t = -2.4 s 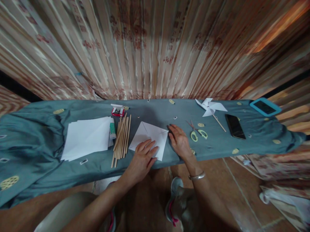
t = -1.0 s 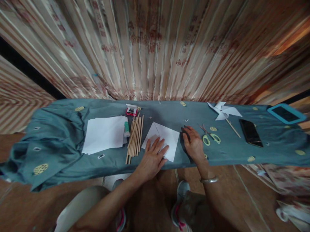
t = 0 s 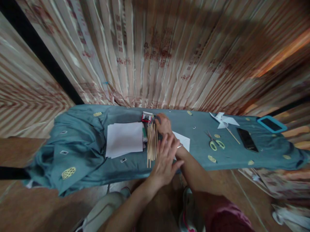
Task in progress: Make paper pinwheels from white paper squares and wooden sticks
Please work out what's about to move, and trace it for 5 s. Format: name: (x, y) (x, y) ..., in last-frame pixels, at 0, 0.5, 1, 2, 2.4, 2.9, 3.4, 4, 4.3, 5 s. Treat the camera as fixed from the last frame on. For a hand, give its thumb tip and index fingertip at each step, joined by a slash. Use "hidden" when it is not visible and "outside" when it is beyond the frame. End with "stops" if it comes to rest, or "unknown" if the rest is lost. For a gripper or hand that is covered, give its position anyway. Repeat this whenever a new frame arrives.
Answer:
green and white glue stick: (144, 133) (144, 133) (144, 133) (144, 133) (144, 133) (172, 133) (186, 142) (196, 138) (190, 138) (183, 139)
white glue stick cap: (143, 126) (143, 126) (143, 126) (143, 126) (143, 126) (163, 128) (177, 145) (169, 147) (170, 151) (174, 161)
left hand: (183, 161)/(181, 141) (196, 183)/(193, 200) (193, 171)/(195, 177) (181, 158)/(184, 159) (177, 161)/(181, 156) (165, 137)/(166, 135) (184, 146)/(178, 143) (177, 149)/(175, 145) (179, 158)/(184, 156) (176, 159)/(179, 154)
right hand: (157, 120)/(156, 116) (175, 122)/(174, 117) (173, 142)/(173, 134) (168, 133)/(164, 131) (143, 138)/(144, 130) (178, 134)/(175, 133) (192, 141)/(187, 139) (198, 138)/(195, 138) (188, 140)/(188, 136) (181, 144)/(181, 139)

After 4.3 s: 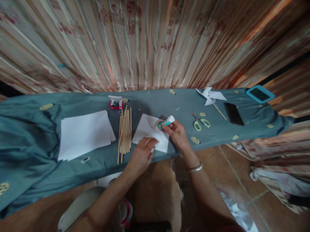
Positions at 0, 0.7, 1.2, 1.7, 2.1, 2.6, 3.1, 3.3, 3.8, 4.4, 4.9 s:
green and white glue stick: (166, 122) (160, 125) stops
white glue stick cap: (145, 141) (151, 151) (152, 151) hidden hidden hidden hidden hidden hidden hidden hidden
right hand: (162, 125)/(164, 121) (156, 131)/(156, 125) (155, 131)/(156, 127) stops

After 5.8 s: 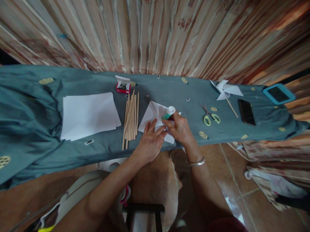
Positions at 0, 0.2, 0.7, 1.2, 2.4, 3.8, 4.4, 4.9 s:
green and white glue stick: (169, 113) (182, 109) (187, 110) (173, 115) (180, 110) (172, 119) (155, 120) (129, 124)
white glue stick cap: hidden hidden hidden hidden hidden (155, 122) (142, 119) (124, 110)
left hand: (163, 139)/(168, 133) (163, 139)/(168, 134) (153, 122)/(155, 119) (161, 137)/(168, 133) (164, 142)/(170, 137) (156, 124)/(154, 118) (143, 120)/(140, 111) (123, 110)/(124, 106)
right hand: (164, 120)/(165, 116) (175, 112)/(176, 111) (181, 113)/(181, 112) (165, 120)/(168, 118) (173, 113)/(175, 113) (168, 122)/(169, 118) (164, 121)/(162, 117) (132, 129)/(131, 124)

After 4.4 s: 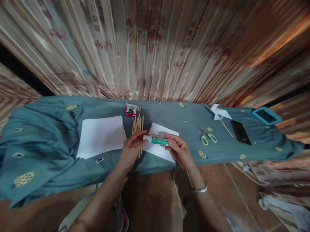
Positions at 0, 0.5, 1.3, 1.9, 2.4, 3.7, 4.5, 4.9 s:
green and white glue stick: (158, 140) (137, 144) (126, 128) stops
white glue stick cap: (147, 139) (133, 131) (125, 121) (128, 120) stops
left hand: (150, 140)/(146, 133) (134, 133)/(134, 128) (125, 136)/(125, 127) (161, 161)/(167, 155) (167, 158)/(168, 155) (162, 161)/(164, 153) (162, 162)/(164, 159) (162, 162)/(164, 158)
right hand: (166, 142)/(164, 138) (141, 149)/(139, 144) (128, 135)/(126, 132) (174, 163)/(173, 150) (173, 163)/(172, 149) (166, 152)/(162, 152) (164, 150)/(163, 147) (164, 150)/(163, 147)

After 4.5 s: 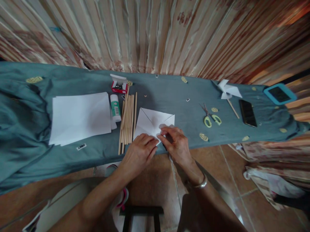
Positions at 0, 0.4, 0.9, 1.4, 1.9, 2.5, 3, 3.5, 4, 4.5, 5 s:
white paper square with diagonal cuts: (155, 126) (155, 126) (154, 127) (153, 125) (154, 126) (155, 127) (159, 128) (172, 132) (174, 131) (170, 126) (166, 126)
left hand: (156, 147)/(160, 143) (157, 147)/(160, 143) (156, 147)/(159, 144) (156, 147)/(158, 145) (156, 148)/(158, 144) (155, 148)/(158, 144) (153, 145)/(158, 139) (160, 135)/(166, 132) (163, 141)/(173, 135) (160, 140)/(163, 140) (162, 147)/(165, 140)
right hand: (160, 134)/(158, 130) (160, 134)/(159, 130) (159, 135)/(157, 130) (160, 136)/(154, 132) (159, 136)/(154, 131) (170, 119)/(170, 107) (175, 121)/(173, 122) (190, 138)/(190, 140) (190, 145)/(187, 135) (175, 153)/(176, 136) (169, 151)/(169, 135)

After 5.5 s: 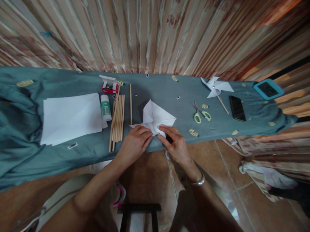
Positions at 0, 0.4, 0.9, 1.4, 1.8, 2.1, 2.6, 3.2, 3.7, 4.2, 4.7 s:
left hand: (153, 137)/(153, 136) (151, 133)/(152, 133) (151, 134)/(152, 129) (149, 136)/(152, 133) stops
right hand: (159, 137)/(158, 129) (159, 137)/(157, 126) (158, 135)/(154, 129) (157, 135)/(154, 127) (157, 135)/(154, 127) (157, 135)/(154, 127) (157, 134)/(153, 127) (154, 133)/(153, 124) (155, 131)/(153, 123) stops

